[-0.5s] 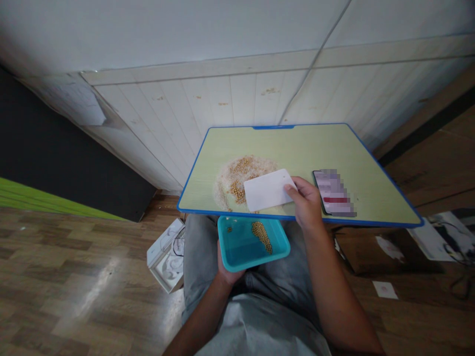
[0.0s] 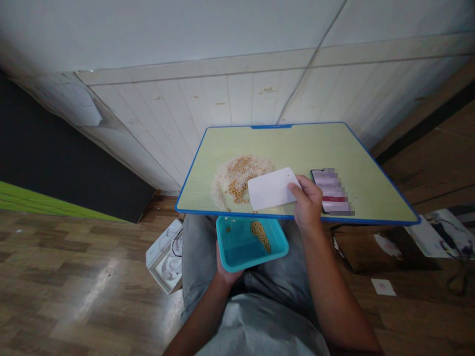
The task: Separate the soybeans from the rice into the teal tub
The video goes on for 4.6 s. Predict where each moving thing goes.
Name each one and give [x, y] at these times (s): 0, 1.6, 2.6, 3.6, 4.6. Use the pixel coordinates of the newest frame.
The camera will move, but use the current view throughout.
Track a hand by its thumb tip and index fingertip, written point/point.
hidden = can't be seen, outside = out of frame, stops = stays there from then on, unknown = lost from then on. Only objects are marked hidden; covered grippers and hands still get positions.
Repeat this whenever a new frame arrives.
white plastic card: [273, 189] [267, 189] [263, 192] [276, 190] [283, 186]
right hand: [287, 183]/[284, 182] [280, 184]/[278, 183] [277, 186]/[274, 186] [291, 184]/[288, 182] [299, 184]/[297, 181]

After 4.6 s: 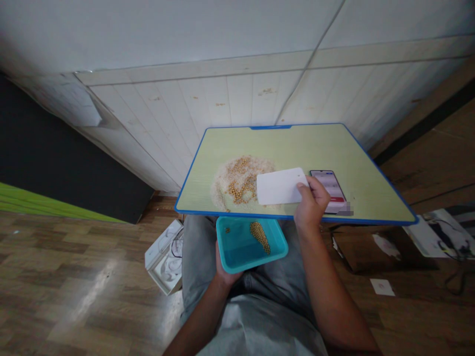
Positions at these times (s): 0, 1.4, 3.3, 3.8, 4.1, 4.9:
white plastic card: [282, 186] [281, 188] [243, 189] [240, 191] [243, 194] [243, 195]
left hand: [227, 234]/[240, 227] [228, 235]/[240, 229] [223, 229]/[240, 219] stops
right hand: [298, 184]/[296, 181] [295, 184]/[293, 181] [257, 191]/[255, 188] stops

